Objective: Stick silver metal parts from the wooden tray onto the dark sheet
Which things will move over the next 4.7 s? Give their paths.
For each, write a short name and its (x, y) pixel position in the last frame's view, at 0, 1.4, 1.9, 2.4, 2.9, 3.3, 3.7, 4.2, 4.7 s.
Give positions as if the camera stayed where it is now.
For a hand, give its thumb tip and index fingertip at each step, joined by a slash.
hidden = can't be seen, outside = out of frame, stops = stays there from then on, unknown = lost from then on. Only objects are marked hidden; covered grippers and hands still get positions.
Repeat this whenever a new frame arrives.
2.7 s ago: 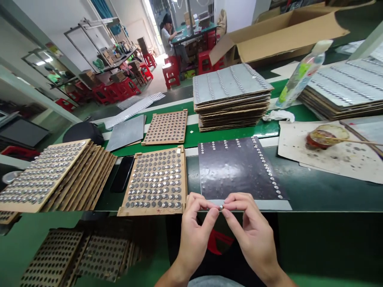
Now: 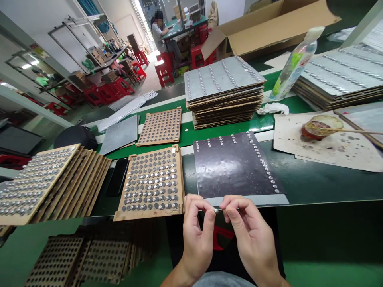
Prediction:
small silver metal disc: hidden hidden hidden hidden (234, 142) (236, 144) (223, 166) (217, 213) (216, 213)
left hand: (208, 206)/(212, 215) (209, 204)/(212, 216) (210, 200)/(213, 213) (169, 193)/(174, 199) (118, 204)/(121, 207) (117, 207)/(121, 210) (126, 204)/(130, 208) (213, 209)/(214, 218) (209, 208)/(211, 219)
right hand: (229, 203)/(225, 212) (222, 212)/(221, 217) (222, 209)/(218, 210) (231, 170)/(229, 168) (234, 141)/(235, 143) (235, 143)/(237, 146) (229, 159)/(231, 162) (221, 213)/(219, 218) (221, 215)/(219, 219)

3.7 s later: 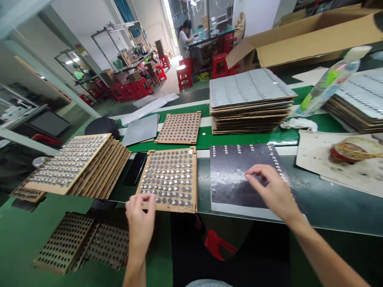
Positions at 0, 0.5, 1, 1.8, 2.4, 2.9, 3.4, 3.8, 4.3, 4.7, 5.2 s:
small silver metal disc: (245, 175) (241, 219) (240, 218) (246, 222) (241, 218) (242, 217) (240, 218) (241, 218) (207, 200) hidden hidden
left hand: (147, 193)/(149, 197) (237, 213)/(236, 223) (233, 212)/(233, 223) (239, 217)/(239, 227) (234, 211)/(234, 223) (239, 212)/(238, 227) (234, 212)/(235, 224) (235, 214)/(237, 227) (202, 197)/(203, 206) (147, 195)/(148, 199) (157, 198)/(160, 202)
right hand: (253, 169)/(253, 172) (245, 220)/(244, 223) (246, 221)/(245, 224) (261, 220)/(256, 226) (247, 221)/(245, 227) (250, 216)/(248, 215) (250, 215)/(246, 221) (248, 216)/(244, 219) (257, 165)/(255, 163) (257, 149)/(257, 152) (257, 149)/(257, 153)

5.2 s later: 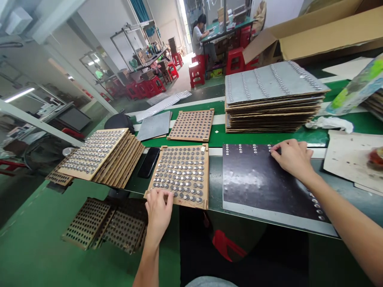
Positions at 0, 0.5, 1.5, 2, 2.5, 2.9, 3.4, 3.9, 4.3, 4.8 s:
small silver metal disc: (270, 150) (251, 176) (250, 213) (251, 215) (255, 218) (254, 224) (254, 222) (253, 218) (253, 216) hidden
left hand: (168, 192)/(170, 197) (197, 195)/(199, 199) (245, 208)/(242, 219) (245, 210)/(244, 222) (247, 213)/(246, 223) (246, 217)/(248, 227) (247, 216)/(248, 226) (244, 211)/(245, 223) (246, 210)/(246, 222) (191, 192)/(192, 199)
right hand: (272, 149)/(272, 153) (255, 174)/(254, 176) (255, 219)/(254, 215) (264, 222)/(262, 229) (277, 219)/(268, 226) (278, 218)/(267, 221) (268, 217)/(262, 229) (261, 223)/(259, 229) (258, 221)/(257, 225) (261, 203)/(258, 197)

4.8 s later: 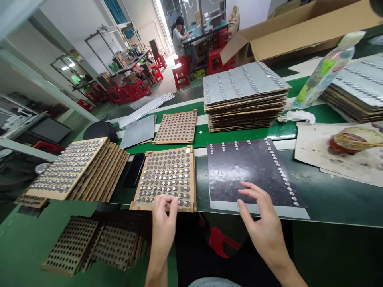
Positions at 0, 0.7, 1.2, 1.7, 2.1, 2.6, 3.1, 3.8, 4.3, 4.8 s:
small silver metal disc: hidden hidden (248, 142) (229, 196) (228, 210) (228, 212) stops
left hand: (175, 197)/(178, 204) (162, 203)/(163, 207) (188, 203)/(189, 207) (219, 197)/(220, 205) (224, 206)/(225, 216) (221, 209)/(224, 218) (221, 210)/(224, 220) (222, 212)/(226, 222) (221, 209)/(223, 221) (225, 210)/(226, 222)
right hand: (240, 199)/(237, 193) (255, 155)/(255, 153) (251, 142)/(250, 145) (232, 192)/(232, 195) (235, 210)/(231, 213) (234, 213)/(232, 219) (241, 212)/(238, 219) (248, 216)/(240, 215) (236, 218)/(234, 226) (235, 213)/(233, 212)

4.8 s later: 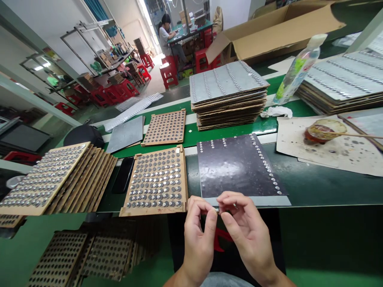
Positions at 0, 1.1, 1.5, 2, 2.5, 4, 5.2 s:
small silver metal disc: hidden hidden hidden hidden (225, 146) (216, 206) (219, 211)
left hand: (212, 205)/(215, 217) (211, 207)/(214, 219) (173, 198)/(176, 205) (131, 205)/(134, 208) (141, 198)/(144, 200) (209, 204)/(213, 212) (212, 206)/(216, 216)
right hand: (222, 208)/(220, 206) (222, 202)/(222, 214) (234, 151)/(234, 151) (225, 144)/(226, 145) (227, 145)/(227, 148) (227, 208)/(224, 214) (223, 205)/(223, 216)

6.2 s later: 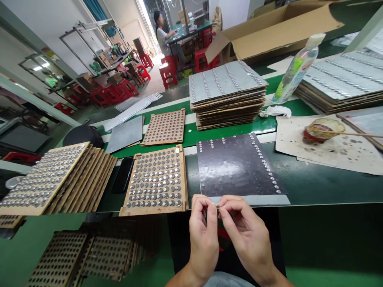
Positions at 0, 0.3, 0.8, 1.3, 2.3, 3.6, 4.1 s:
small silver metal disc: (217, 206) (193, 198) hidden hidden hidden hidden hidden
small silver metal disc: hidden hidden hidden (233, 139) (222, 148) (213, 206) (216, 210)
left hand: (213, 200)/(216, 213) (186, 196)/(191, 204) (132, 203)/(135, 207) (131, 206)/(135, 209) (141, 199)/(144, 201) (205, 205)/(210, 213) (207, 208)/(213, 217)
right hand: (221, 208)/(220, 214) (230, 168)/(229, 166) (234, 137)/(235, 139) (234, 137)/(236, 140) (225, 148)/(226, 151) (223, 211)/(221, 216) (230, 207)/(226, 213)

